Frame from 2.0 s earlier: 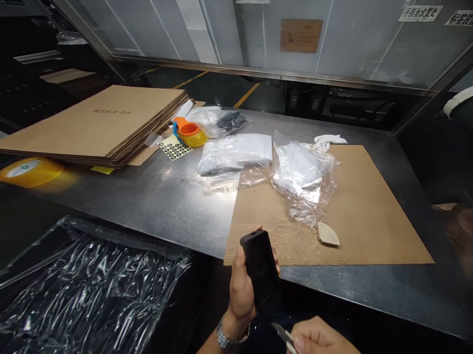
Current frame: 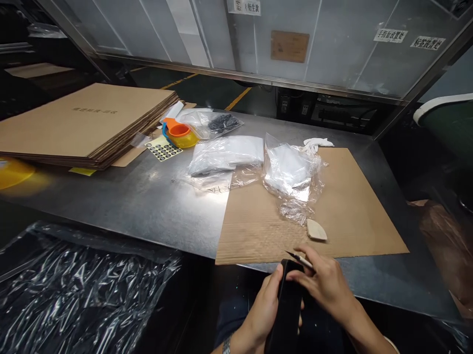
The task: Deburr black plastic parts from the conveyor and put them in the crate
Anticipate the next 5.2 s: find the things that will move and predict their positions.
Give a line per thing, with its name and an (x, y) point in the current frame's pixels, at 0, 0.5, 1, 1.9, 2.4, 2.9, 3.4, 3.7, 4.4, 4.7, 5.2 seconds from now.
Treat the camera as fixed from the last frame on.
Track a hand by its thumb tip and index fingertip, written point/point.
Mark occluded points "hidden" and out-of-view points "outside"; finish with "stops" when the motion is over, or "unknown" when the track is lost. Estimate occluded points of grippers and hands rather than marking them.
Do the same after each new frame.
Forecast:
black rectangular plastic part: (286, 307) (286, 307) (272, 287) (272, 284) (275, 287) (284, 298) (277, 287) (288, 246) (293, 229) stops
cream-handled deburring knife: (305, 263) (311, 262) (297, 296) (299, 300) (299, 292) (307, 259) (347, 224) (342, 218) hidden hidden hidden
left hand: (280, 262)/(300, 282) (279, 263)/(302, 304) (261, 250)/(279, 262) (260, 251)/(282, 266) (261, 256)/(281, 260) (272, 261)/(299, 289) (270, 249)/(296, 273) (281, 223)/(283, 219) (285, 209)/(290, 198) (289, 199)/(296, 186) (300, 179)/(299, 182)
right hand: (287, 275)/(292, 259) (296, 258)/(303, 277) (282, 305)/(292, 314) (288, 309)/(290, 315) (287, 287)/(300, 310) (292, 258)/(295, 271) (341, 224)/(340, 230) (338, 217)/(337, 214) (293, 195)/(296, 194) (296, 191)/(298, 191) (299, 180)/(303, 186)

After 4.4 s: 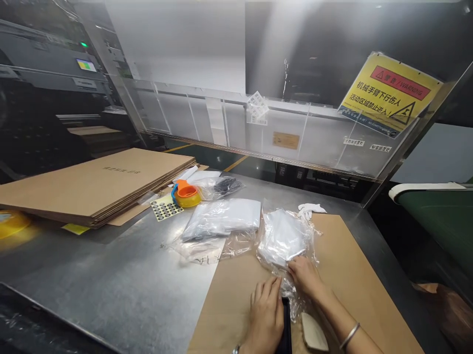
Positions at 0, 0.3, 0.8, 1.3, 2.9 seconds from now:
clear plastic film piece: hidden hidden (294, 271) (296, 293) (247, 317)
left hand: (276, 297)/(283, 279) (281, 281)/(290, 264) (294, 254)/(292, 257) (287, 271)/(294, 271) (225, 324)/(233, 313)
right hand: (287, 273)/(290, 270) (290, 266)/(293, 266) (293, 256)/(296, 262) (299, 277)/(295, 281) (293, 255)/(297, 247)

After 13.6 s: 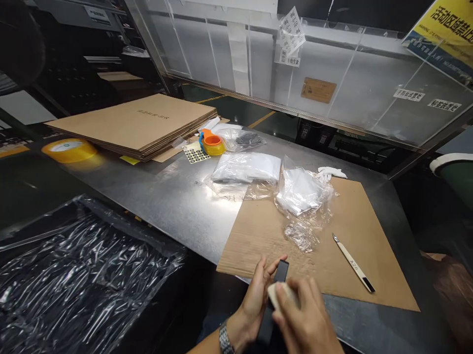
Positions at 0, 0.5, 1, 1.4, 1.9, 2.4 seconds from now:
black rectangular plastic part: (273, 300) (272, 290) (262, 284) (279, 286) (286, 308) (288, 303)
beige wedge-shaped sponge: (281, 296) (298, 282) (312, 271) (320, 263) (326, 260) (326, 260)
left hand: (269, 257)/(285, 257) (272, 250)/(282, 251) (261, 246)/(275, 243) (290, 300)/(287, 265) (295, 328)/(300, 296) (294, 316)/(295, 294)

